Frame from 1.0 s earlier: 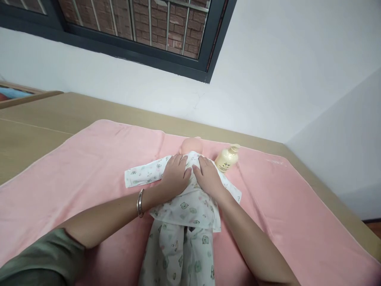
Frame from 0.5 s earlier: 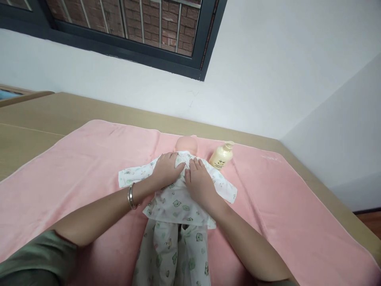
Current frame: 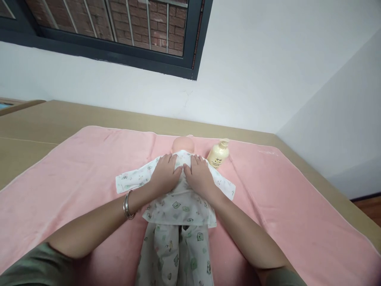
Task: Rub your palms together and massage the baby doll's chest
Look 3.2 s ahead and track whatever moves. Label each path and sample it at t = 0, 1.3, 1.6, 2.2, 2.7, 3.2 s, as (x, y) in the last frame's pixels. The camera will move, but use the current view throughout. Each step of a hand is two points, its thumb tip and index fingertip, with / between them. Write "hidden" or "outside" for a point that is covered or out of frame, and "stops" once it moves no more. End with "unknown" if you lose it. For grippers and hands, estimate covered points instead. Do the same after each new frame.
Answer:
baby doll in white patterned pajamas: (179, 196) (178, 197) (179, 197) (176, 197) (178, 199) (187, 209)
right hand: (185, 164)/(191, 155) (185, 168)/(187, 158) (189, 162)/(190, 153) (185, 164)/(183, 152) (182, 166)/(180, 156) (227, 144)/(223, 132)

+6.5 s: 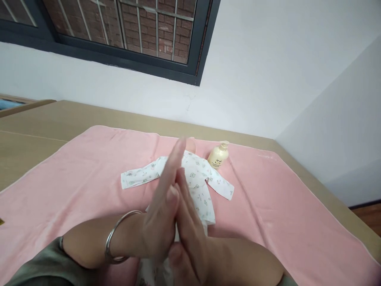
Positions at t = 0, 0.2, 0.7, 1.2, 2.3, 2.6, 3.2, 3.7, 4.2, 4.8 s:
baby doll in white patterned pajamas: (192, 195) (192, 195) (183, 194) (182, 193) (179, 194) (185, 195) (184, 194) (181, 194) stops
left hand: (175, 184)/(178, 142) (173, 155)/(175, 135) (178, 157)/(181, 152) (177, 157)/(181, 153) (181, 161)/(180, 159) (186, 169)/(186, 158) (185, 168)/(184, 157) (179, 162)/(180, 160) (181, 163)/(180, 156) (177, 161)/(178, 161)

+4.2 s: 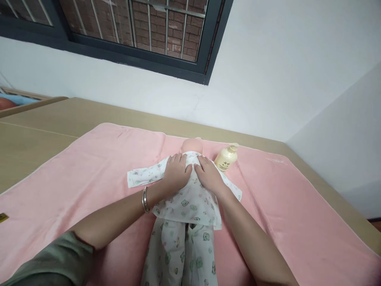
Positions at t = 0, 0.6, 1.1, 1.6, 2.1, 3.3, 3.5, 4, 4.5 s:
left hand: (188, 164)/(187, 156) (184, 162)/(185, 162) (186, 165)/(186, 157) (188, 170)/(189, 158) (186, 164)/(187, 159) (189, 171)/(189, 163) (187, 166)/(188, 166) (188, 167)/(188, 162) (188, 163)/(187, 159)

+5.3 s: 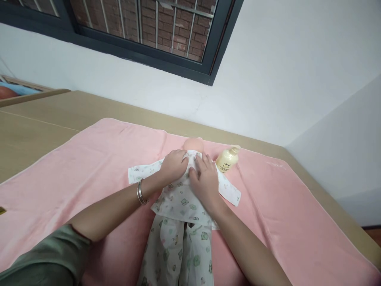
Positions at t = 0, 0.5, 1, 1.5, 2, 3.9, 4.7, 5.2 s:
left hand: (185, 157)/(187, 157) (185, 157)/(189, 155) (197, 149)/(201, 149) (219, 136)/(230, 141) (206, 141)/(217, 146) (248, 278)/(246, 190) unknown
right hand: (192, 168)/(194, 155) (190, 169)/(193, 157) (203, 161)/(207, 149) (231, 153)/(231, 142) (226, 156)/(226, 146) unknown

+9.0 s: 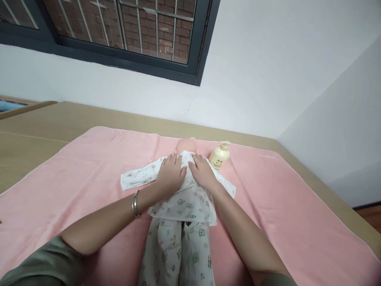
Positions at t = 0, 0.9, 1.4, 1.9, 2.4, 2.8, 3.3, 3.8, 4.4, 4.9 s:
left hand: (183, 166)/(182, 157) (182, 165)/(182, 159) (181, 162)/(181, 159) (180, 163)/(180, 161) (183, 167)/(181, 158) (179, 160)/(179, 161) (183, 170)/(185, 168) (184, 172)/(183, 159) stops
right hand: (189, 161)/(190, 155) (188, 165)/(189, 158) (186, 167)/(187, 159) (187, 168)/(188, 160) (189, 161)/(188, 158) (185, 170)/(186, 160) (188, 166)/(190, 158) (190, 160)/(191, 156) (187, 164)/(187, 155) (184, 168)/(181, 157)

